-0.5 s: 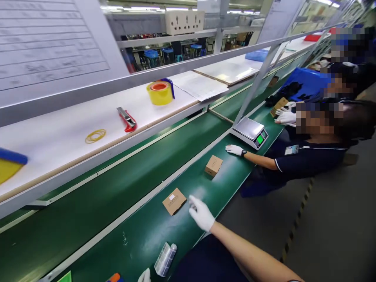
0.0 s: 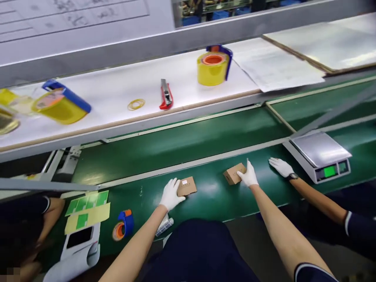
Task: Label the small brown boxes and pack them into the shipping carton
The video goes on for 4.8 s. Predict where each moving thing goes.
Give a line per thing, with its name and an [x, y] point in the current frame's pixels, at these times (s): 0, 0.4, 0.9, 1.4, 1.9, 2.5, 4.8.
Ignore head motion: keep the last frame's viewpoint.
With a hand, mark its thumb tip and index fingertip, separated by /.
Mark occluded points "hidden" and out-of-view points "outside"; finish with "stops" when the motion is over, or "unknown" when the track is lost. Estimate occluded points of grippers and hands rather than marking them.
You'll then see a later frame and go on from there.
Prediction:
small brown box: [235, 174] [207, 182] stops
left hand: [182, 197]/[179, 182] [191, 197]/[189, 180] [191, 196]/[189, 179] [172, 191]/[168, 186] [169, 196]/[166, 192] [169, 194]/[166, 191] unknown
right hand: [237, 171]/[248, 161] [209, 180]/[218, 168] [212, 175]/[209, 169] [208, 175]/[205, 169] [208, 175]/[204, 169] [226, 179]/[229, 171] unknown

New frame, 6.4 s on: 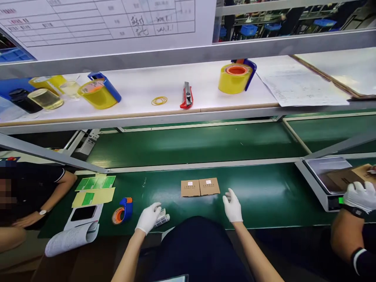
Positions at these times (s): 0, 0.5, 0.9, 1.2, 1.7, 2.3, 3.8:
small brown box: [190, 188] [191, 188] [193, 179] stops
small brown box: [209, 186] [210, 187] [210, 177] stops
left hand: [160, 206]/[162, 204] [191, 196]/[188, 187] [188, 178]/[187, 179] [162, 194]/[161, 193] [158, 215]/[155, 208] [153, 224]/[153, 211] [151, 210]/[154, 210]
right hand: [224, 196]/[228, 188] [216, 186]/[226, 181] [211, 176]/[221, 168] [224, 194]/[232, 186] [191, 209]/[192, 198] [161, 218]/[158, 204] [161, 209]/[157, 199]

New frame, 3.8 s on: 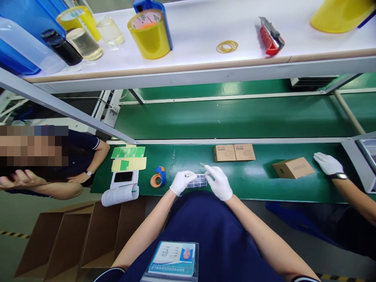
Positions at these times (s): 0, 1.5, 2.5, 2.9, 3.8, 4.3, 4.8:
small brown box: [293, 168] [255, 172] [245, 175] [245, 175] [245, 175] [245, 175] [225, 177]
small brown box: hidden outside outside outside [293, 159] [274, 171] [259, 171]
left hand: [196, 176]/[196, 176] [209, 190]/[208, 191] [207, 187]/[205, 188] [207, 188]/[205, 188] [210, 187]/[207, 188] [220, 184]/[218, 182] [222, 180]/[219, 173]
right hand: [208, 176]/[203, 166] [259, 171]/[266, 161] [256, 168]/[252, 158] [256, 167]/[251, 157] [297, 159]/[304, 150] [269, 173]/[279, 163] [257, 173]/[256, 170]

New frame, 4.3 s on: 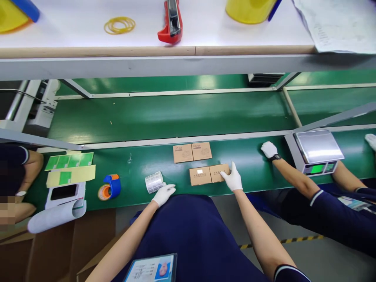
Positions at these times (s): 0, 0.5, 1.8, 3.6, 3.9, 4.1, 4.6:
small brown box: [200, 175] [182, 180] [182, 180] [194, 180] stops
small brown box: [220, 173] [200, 177] [198, 177] hidden hidden [213, 179] [211, 179]
left hand: [176, 189]/[176, 186] [176, 185]/[176, 176] [177, 184]/[176, 176] [177, 190]/[172, 177] [176, 190]/[173, 176] stops
right hand: [222, 172]/[231, 161] [209, 174]/[209, 170] [203, 172]/[203, 174] unknown

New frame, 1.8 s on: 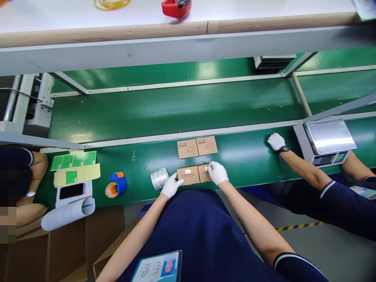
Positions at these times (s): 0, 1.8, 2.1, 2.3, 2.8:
small brown box: [188, 175] [201, 175] [200, 175] stops
small brown box: [206, 173] hidden hidden [214, 173] [212, 173]

